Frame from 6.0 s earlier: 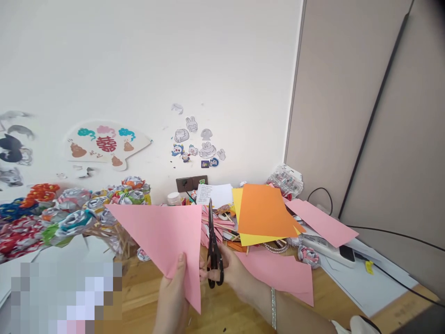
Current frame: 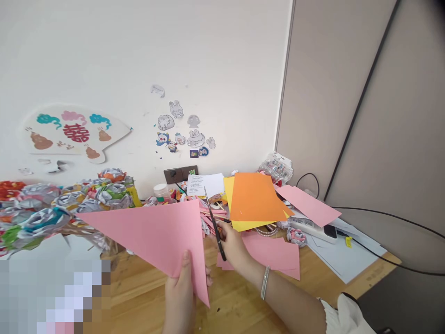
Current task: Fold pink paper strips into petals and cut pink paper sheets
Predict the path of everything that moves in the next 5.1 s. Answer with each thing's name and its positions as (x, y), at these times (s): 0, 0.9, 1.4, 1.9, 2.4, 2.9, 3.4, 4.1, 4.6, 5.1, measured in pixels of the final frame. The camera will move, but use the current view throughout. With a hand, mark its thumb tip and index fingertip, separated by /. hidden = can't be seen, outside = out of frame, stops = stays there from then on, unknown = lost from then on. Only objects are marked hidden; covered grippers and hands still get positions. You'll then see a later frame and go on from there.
folded pink paper sheet: (163, 239) (199, 242) (210, 232) (187, 227) (202, 251) (202, 261) (229, 291) (214, 273) (207, 267) (215, 278)
black-handled scissors: (216, 227) (228, 227) stops
left hand: (193, 252)/(201, 264) (190, 248)/(213, 274) (200, 249)/(204, 240) (180, 244)/(181, 244) (187, 254)/(186, 253) (181, 253)/(185, 245) (173, 301)/(208, 268) (210, 255)/(216, 257) unknown
right hand: (211, 235)/(211, 228) (221, 231)/(209, 227) (220, 232)/(220, 240) (213, 235)/(210, 234) (227, 229)/(224, 223) (231, 229)/(226, 229) (235, 239)/(230, 250) (224, 228)/(218, 223) (220, 232)/(219, 232) (218, 238)/(215, 238)

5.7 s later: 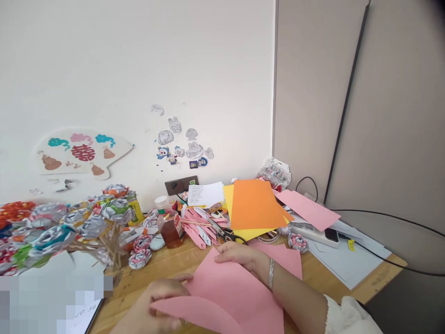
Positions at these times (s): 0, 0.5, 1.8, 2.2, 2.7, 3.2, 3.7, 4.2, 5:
folded pink paper sheet: (226, 299) (236, 311) (229, 308) (229, 308) (226, 310) (225, 311) (225, 315) (223, 314) (201, 292)
right hand: (216, 263)/(216, 265) (214, 277)/(217, 280) (205, 256)/(204, 272) (204, 257)/(199, 271) (206, 256)/(201, 268) (207, 255)/(207, 269) (207, 263)/(215, 270) (204, 269)/(203, 277) (210, 277)/(213, 278)

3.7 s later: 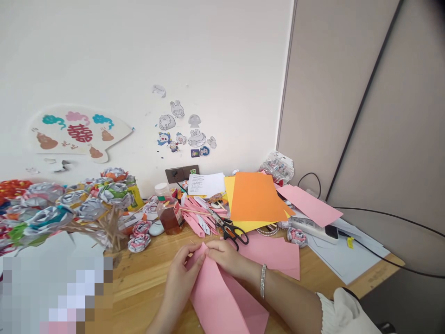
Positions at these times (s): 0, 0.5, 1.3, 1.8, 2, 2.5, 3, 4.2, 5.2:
folded pink paper sheet: (221, 301) (219, 299) (198, 278) (194, 267) (192, 257) (184, 261) (180, 256) (195, 230) (194, 221)
left hand: (204, 253)/(203, 247) (200, 250)/(202, 253) (167, 241)/(169, 243) (170, 239)/(162, 237) (180, 239)/(186, 238) (174, 240)/(173, 240) (165, 240)/(169, 239) (196, 248)/(197, 250) (198, 249)/(194, 249)
right hand: (206, 251)/(213, 258) (202, 257)/(201, 264) (207, 264)/(210, 265) (205, 254)/(206, 256) (205, 249)/(203, 249) (198, 264)/(195, 261) (198, 262)/(199, 265) (209, 237)/(208, 242) (212, 239)/(212, 240)

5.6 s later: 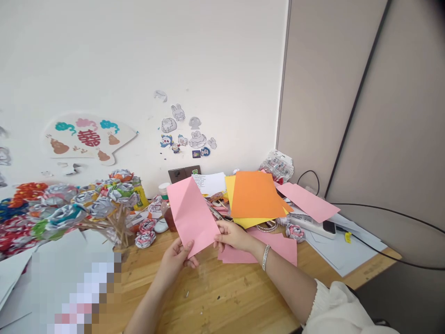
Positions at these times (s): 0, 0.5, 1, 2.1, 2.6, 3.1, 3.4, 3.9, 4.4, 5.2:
folded pink paper sheet: (193, 216) (197, 219) (205, 247) (206, 277) (205, 277) (206, 269) (210, 262) (210, 267) (210, 275) (214, 267)
left hand: (198, 242)/(195, 242) (194, 240)/(194, 245) (195, 242)/(199, 246) (188, 237)/(193, 239) (180, 235)/(181, 240) (183, 228)/(189, 236) (191, 229)/(194, 232) (192, 232)/(193, 239) (197, 233)/(199, 241) (203, 237)/(202, 246)
right hand: (213, 237)/(210, 233) (214, 237)/(213, 241) (213, 238)/(210, 241) (210, 242)/(209, 247) (207, 247)/(205, 252) (209, 240)/(207, 244) (213, 236)/(211, 241) (212, 231)/(213, 239) (214, 227)/(212, 233) (222, 222)/(221, 228)

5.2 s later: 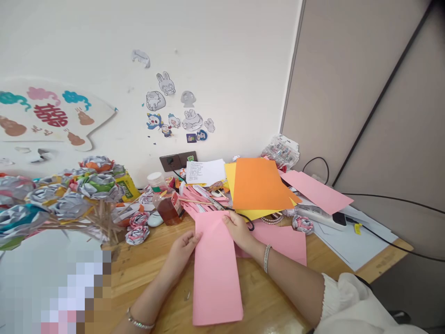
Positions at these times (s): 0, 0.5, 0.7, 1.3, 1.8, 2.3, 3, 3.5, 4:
folded pink paper sheet: (216, 266) (218, 248) (220, 248) (205, 220) (197, 213) (197, 210) (194, 220) (191, 233) (189, 238)
left hand: (202, 234)/(201, 243) (207, 239)/(201, 251) (207, 243)/(202, 255) (199, 241)/(199, 244) (200, 241)/(199, 237) (199, 244)/(200, 242) (194, 239)/(196, 247) (181, 232)/(188, 234) (169, 230)/(172, 238)
right hand: (223, 216)/(222, 223) (230, 209)/(230, 215) (234, 205)/(232, 209) (214, 228)/(211, 223) (214, 230)/(212, 227) (213, 230)/(210, 227) (213, 238)/(210, 234) (213, 246)/(211, 245) (211, 250)/(209, 249)

